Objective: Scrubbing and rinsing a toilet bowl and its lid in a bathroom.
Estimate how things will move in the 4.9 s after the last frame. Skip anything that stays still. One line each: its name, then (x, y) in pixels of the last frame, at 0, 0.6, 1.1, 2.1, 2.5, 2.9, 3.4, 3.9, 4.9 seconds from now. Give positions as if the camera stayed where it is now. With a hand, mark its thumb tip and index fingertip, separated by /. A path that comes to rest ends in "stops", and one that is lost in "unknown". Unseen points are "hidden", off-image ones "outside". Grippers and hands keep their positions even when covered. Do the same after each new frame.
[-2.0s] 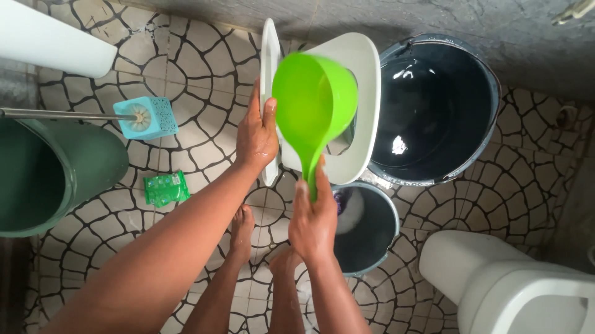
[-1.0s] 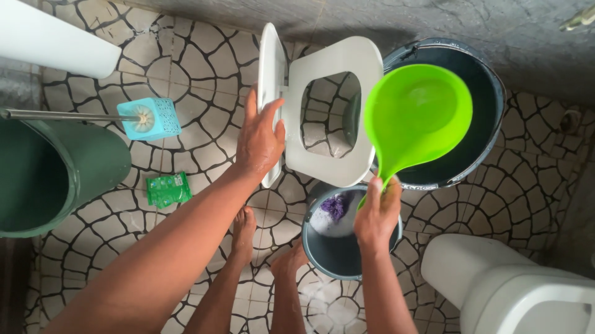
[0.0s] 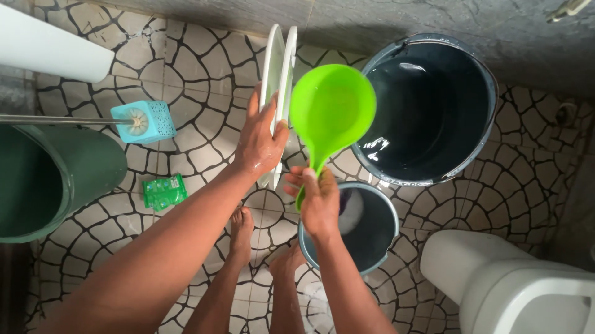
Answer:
green plastic water scoop: (332, 111) (305, 111) (308, 134) (412, 80) (398, 72) (395, 87) (316, 88) (324, 88) (304, 101)
white toilet seat with lid: (278, 100) (260, 102) (261, 95) (233, 105) (232, 105) (250, 123) (243, 134) (245, 139) (259, 141)
left hand: (281, 124)/(279, 90) (255, 127)/(244, 73) (257, 111)/(254, 97) (216, 125)/(203, 115) (216, 131)/(213, 122) (225, 140)/(222, 123) (236, 132)/(219, 123) (221, 134)/(217, 125) (240, 141)/(236, 137)
right hand: (308, 171)/(304, 165) (287, 187)/(293, 160) (295, 219)/(308, 185) (366, 150)/(389, 131) (376, 117)/(390, 99) (379, 147)/(379, 127) (307, 158)/(315, 135) (313, 151)/(325, 130) (306, 174)/(317, 148)

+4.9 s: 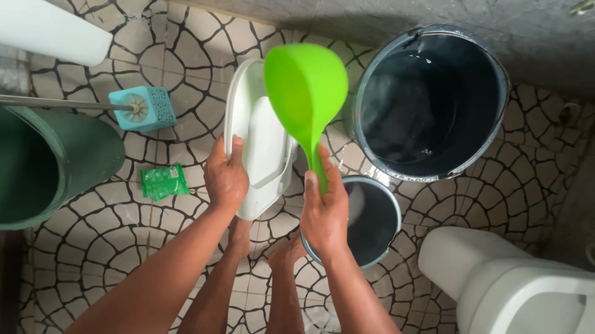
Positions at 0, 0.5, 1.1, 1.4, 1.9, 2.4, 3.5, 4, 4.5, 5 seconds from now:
green plastic water scoop: (306, 95) (410, 77) (427, 133) (427, 133) (427, 133) (427, 133) (427, 133) hidden hidden hidden
white toilet seat with lid: (260, 137) (280, 131) (277, 191) (253, 219) (185, 301) outside outside outside outside outside
left hand: (239, 138)/(235, 133) (287, 140)/(272, 117) (269, 209)/(259, 186) (244, 281)/(226, 249) outside outside outside outside outside outside
right hand: (310, 174)/(321, 148) (385, 154)/(401, 134) (324, 220)/(373, 221) (300, 263)/(284, 254) outside/(262, 320) outside outside outside outside outside

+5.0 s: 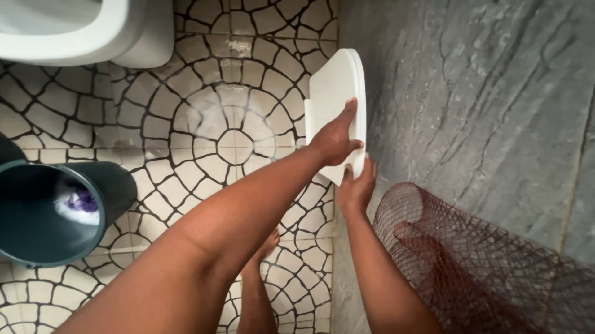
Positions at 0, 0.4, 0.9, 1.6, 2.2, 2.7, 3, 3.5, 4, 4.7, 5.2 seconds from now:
white toilet seat with lid: (335, 111) (344, 108) (356, 108) (359, 115) (345, 112) (328, 104) (320, 115) (314, 126) (336, 125) (353, 115) (353, 115)
left hand: (361, 145)/(353, 98) (358, 152)/(360, 118) (335, 159)/(332, 124) (313, 162)/(305, 132) (324, 156)/(310, 133) (320, 152)/(309, 127) (313, 128)/(311, 122) (350, 132)/(359, 130) (362, 161)/(364, 135) (350, 154)/(353, 128) (326, 155)/(328, 126)
right hand: (348, 166)/(364, 153) (361, 160)/(372, 133) (348, 159)/(380, 132) (335, 160)/(356, 131) (344, 153)/(372, 138) (300, 170)/(316, 148) (336, 150)/(356, 116) (352, 157)/(361, 152) (363, 157)/(386, 137) (363, 159)/(369, 131) (343, 152)/(361, 124)

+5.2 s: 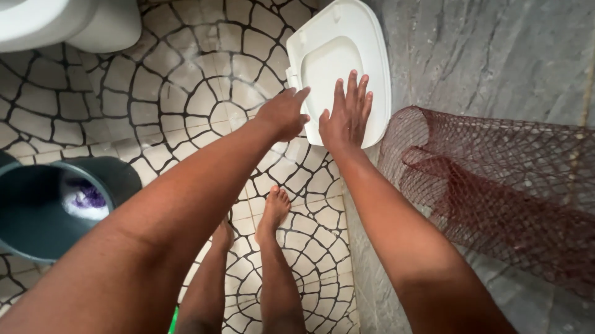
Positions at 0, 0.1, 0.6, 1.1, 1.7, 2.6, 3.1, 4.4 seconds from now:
purple mesh scrubbing cloth: (87, 195) (87, 195) (87, 195) (87, 195) (83, 194) (121, 193) (102, 211) (92, 224)
left hand: (307, 118)/(306, 86) (293, 122)/(290, 92) (127, 147)/(112, 122) outside outside outside outside outside
right hand: (326, 113)/(341, 79) (314, 115)/(328, 82) (174, 145)/(163, 112) outside outside (23, 239)/(35, 233) outside outside

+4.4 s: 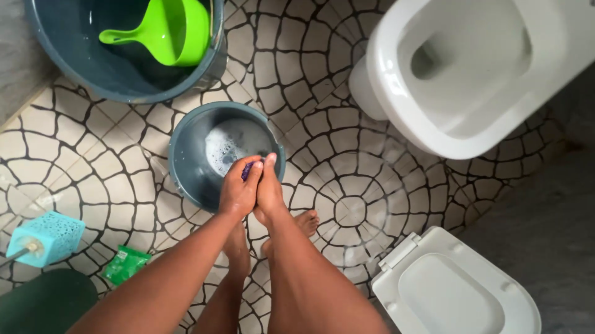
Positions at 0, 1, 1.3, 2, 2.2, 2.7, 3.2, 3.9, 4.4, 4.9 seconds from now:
purple mesh scrubbing cloth: (249, 170) (265, 155) (274, 149) (278, 162) (277, 154) (268, 165) (257, 178) (271, 174) (320, 162) (412, 142)
left hand: (257, 162)/(256, 157) (218, 169)/(217, 169) (227, 158)/(226, 152) (217, 141)/(219, 139) (218, 139)/(220, 138) (217, 141)/(220, 136) (244, 146)/(236, 142) (268, 158)/(266, 158) (382, 168)/(371, 150) (460, 137)/(443, 111)
right hand: (272, 158)/(247, 164) (238, 154)/(242, 138) (233, 162)/(231, 146) (228, 158)/(224, 144) (231, 164)/(227, 151) (246, 171)/(244, 162) (246, 163)/(239, 164) (283, 160)/(266, 165) (393, 166)/(374, 165) (565, 123)/(528, 124)

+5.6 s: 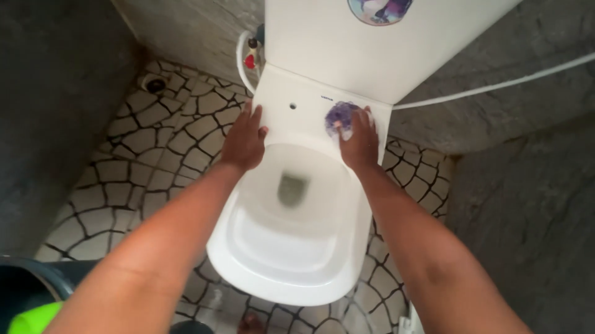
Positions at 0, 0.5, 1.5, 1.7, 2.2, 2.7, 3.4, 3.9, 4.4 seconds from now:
purple mesh scrubbing cloth: (341, 119) (326, 106) (302, 77) (277, 85) (294, 93) (319, 92) outside outside outside
left hand: (265, 126)/(259, 105) (290, 120)/(290, 101) (290, 106)/(284, 79) (279, 107)/(268, 72) (289, 126)/(276, 69) (311, 123)/(310, 63) (353, 113)/(357, 52) (399, 42)/outside unknown
right hand: (338, 125)/(352, 111) (326, 118)/(339, 97) (298, 90)/(301, 67) (279, 108)/(281, 78) (292, 115)/(294, 86) (313, 107)/(322, 75) unknown

